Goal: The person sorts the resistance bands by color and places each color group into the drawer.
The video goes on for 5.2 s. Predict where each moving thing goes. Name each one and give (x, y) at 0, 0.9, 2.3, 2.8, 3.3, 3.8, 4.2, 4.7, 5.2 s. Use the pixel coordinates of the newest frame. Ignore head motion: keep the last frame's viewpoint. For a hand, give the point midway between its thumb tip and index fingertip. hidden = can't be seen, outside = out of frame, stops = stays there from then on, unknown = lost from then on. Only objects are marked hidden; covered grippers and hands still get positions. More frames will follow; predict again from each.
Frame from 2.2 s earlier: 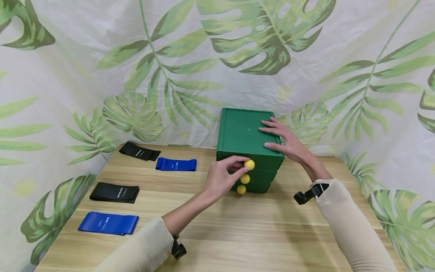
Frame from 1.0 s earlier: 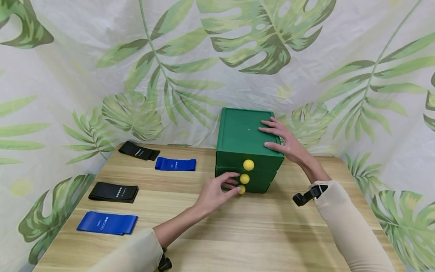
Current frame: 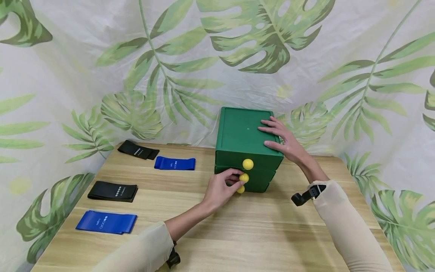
green drawer with yellow knob: (245, 177) (246, 187) (246, 203) stops
left hand: (236, 179) (237, 192) (235, 213) (219, 224) (196, 220) (173, 210) (159, 212) (146, 216) (137, 221)

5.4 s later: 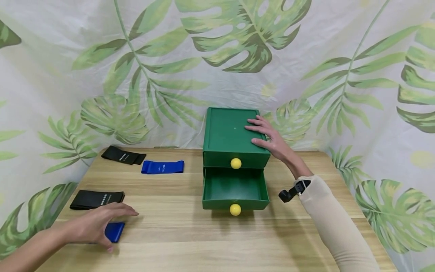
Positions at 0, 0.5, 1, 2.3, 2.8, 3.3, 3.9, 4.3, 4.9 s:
blue resistance band: (113, 231) (113, 231) (110, 233) (118, 228) (117, 231) (118, 228) (126, 221) (136, 214) (156, 199)
left hand: (122, 229) (120, 231) (117, 233) (125, 226) (123, 229) (126, 226) (133, 215) (139, 204) (152, 187)

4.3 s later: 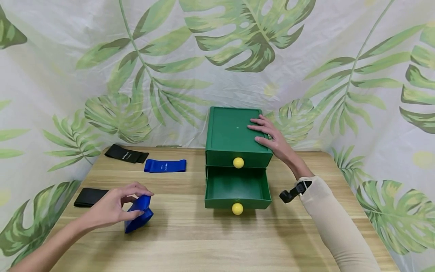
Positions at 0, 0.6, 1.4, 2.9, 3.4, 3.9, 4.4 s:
blue resistance band: (139, 212) (159, 197) (177, 178) (234, 184) (239, 188) (245, 190) (238, 191)
left hand: (142, 202) (155, 186) (173, 166) (237, 182) (241, 189) (244, 190) (238, 187)

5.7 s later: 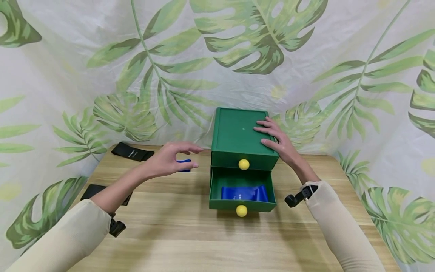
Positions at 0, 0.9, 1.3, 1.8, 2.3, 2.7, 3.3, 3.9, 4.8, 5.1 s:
left hand: (192, 158) (183, 161) (183, 163) (181, 164) (183, 164) (182, 165) (180, 162) (178, 158) (180, 155) (182, 154)

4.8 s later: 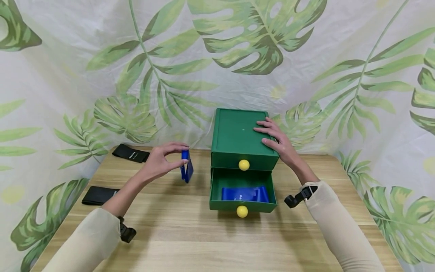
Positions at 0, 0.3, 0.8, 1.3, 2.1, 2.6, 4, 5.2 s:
blue resistance band: (186, 165) (192, 163) (194, 160) (200, 161) (225, 168) (228, 175) (246, 189) (240, 188)
left hand: (180, 156) (181, 155) (183, 152) (192, 151) (220, 163) (226, 174) (241, 190) (233, 201)

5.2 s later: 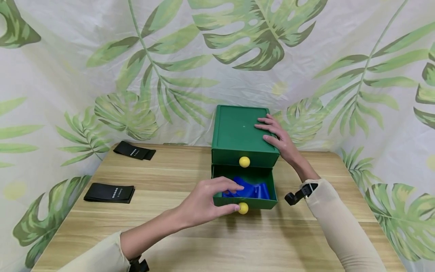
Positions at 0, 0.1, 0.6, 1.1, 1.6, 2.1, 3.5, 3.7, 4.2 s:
green drawer with yellow knob: (244, 201) (244, 201) (244, 201) (243, 201) (244, 199) (243, 192) (243, 178) stops
left hand: (233, 198) (234, 203) (233, 216) (234, 213) (235, 210) (234, 199) (233, 181) (233, 179) (233, 176)

